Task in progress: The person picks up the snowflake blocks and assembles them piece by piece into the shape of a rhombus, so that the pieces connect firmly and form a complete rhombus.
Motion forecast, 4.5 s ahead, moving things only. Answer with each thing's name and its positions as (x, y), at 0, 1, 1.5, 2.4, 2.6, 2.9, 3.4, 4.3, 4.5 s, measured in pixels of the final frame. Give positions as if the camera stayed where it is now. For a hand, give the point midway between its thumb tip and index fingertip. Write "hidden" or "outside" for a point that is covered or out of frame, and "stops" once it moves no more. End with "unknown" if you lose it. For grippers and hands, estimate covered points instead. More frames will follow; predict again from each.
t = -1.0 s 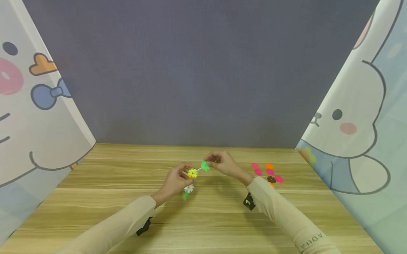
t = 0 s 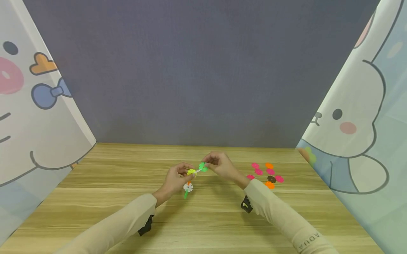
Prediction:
light green snowflake block: (203, 167) (201, 167) (197, 164) (196, 164) (196, 165) (195, 165) (196, 165) stops
pink snowflake block: (249, 187) (249, 187) (249, 187) (249, 187) (250, 185) (250, 184) (240, 172) (208, 159) (206, 160)
right hand: (202, 166) (219, 168) (244, 183) (251, 190) (251, 190) (251, 185) (241, 173) (209, 161) (207, 161)

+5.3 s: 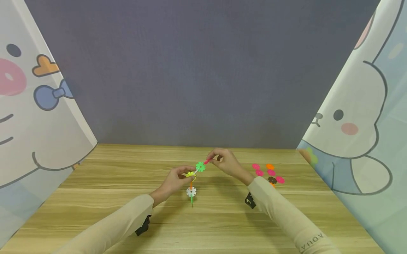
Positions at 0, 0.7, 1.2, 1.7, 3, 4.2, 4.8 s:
light green snowflake block: (200, 167) (200, 167) (200, 168) (199, 168) (199, 169) (194, 167) (192, 167)
pink snowflake block: (207, 162) (207, 162) (206, 163) (205, 164) (204, 164) (198, 161) (196, 160)
right hand: (207, 163) (207, 164) (205, 165) (204, 166) (203, 166) (231, 173) (251, 182)

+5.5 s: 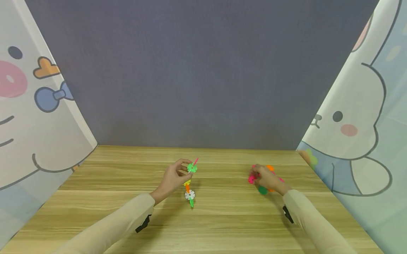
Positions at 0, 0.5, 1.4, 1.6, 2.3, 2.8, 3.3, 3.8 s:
pink snowflake block: (252, 180) (251, 177) (222, 161) (214, 160) (205, 156) stops
right hand: (253, 183) (253, 177) (222, 161) (214, 159) (203, 155) stops

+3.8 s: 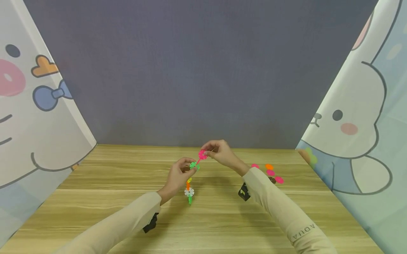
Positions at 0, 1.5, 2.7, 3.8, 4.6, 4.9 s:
pink snowflake block: (198, 161) (199, 162) (192, 160) stops
pink snowflake block: (203, 155) (203, 157) (195, 153) (189, 155) stops
dark green snowflake block: (261, 189) (261, 189) (261, 189) (261, 189) (261, 189) (252, 180)
left hand: (196, 167) (196, 168) (189, 166) (187, 163) stops
right hand: (201, 154) (203, 156) (227, 164) (263, 193) (262, 190) (254, 181)

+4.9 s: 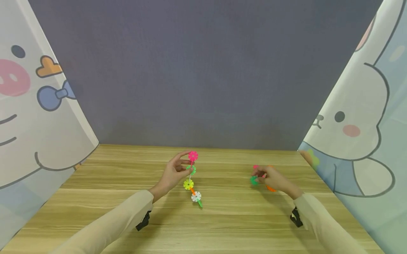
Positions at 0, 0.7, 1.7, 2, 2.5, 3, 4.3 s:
multicolored snowflake block chain: (191, 189) (194, 191) (197, 192) (198, 192) (199, 192) (199, 192) (203, 193)
light green snowflake block: (192, 169) (194, 171) (197, 171) (198, 171) stops
dark green snowflake block: (254, 181) (227, 169) (203, 163) stops
right hand: (256, 182) (227, 170) (203, 166) stops

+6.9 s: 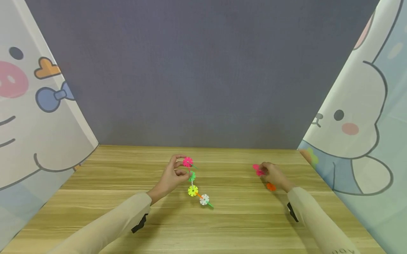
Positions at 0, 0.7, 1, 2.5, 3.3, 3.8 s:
pink snowflake block: (259, 172) (260, 173) (259, 174) (214, 174) (206, 172) (205, 172)
right hand: (263, 176) (262, 176) (262, 174) (213, 174) (205, 172) (205, 172)

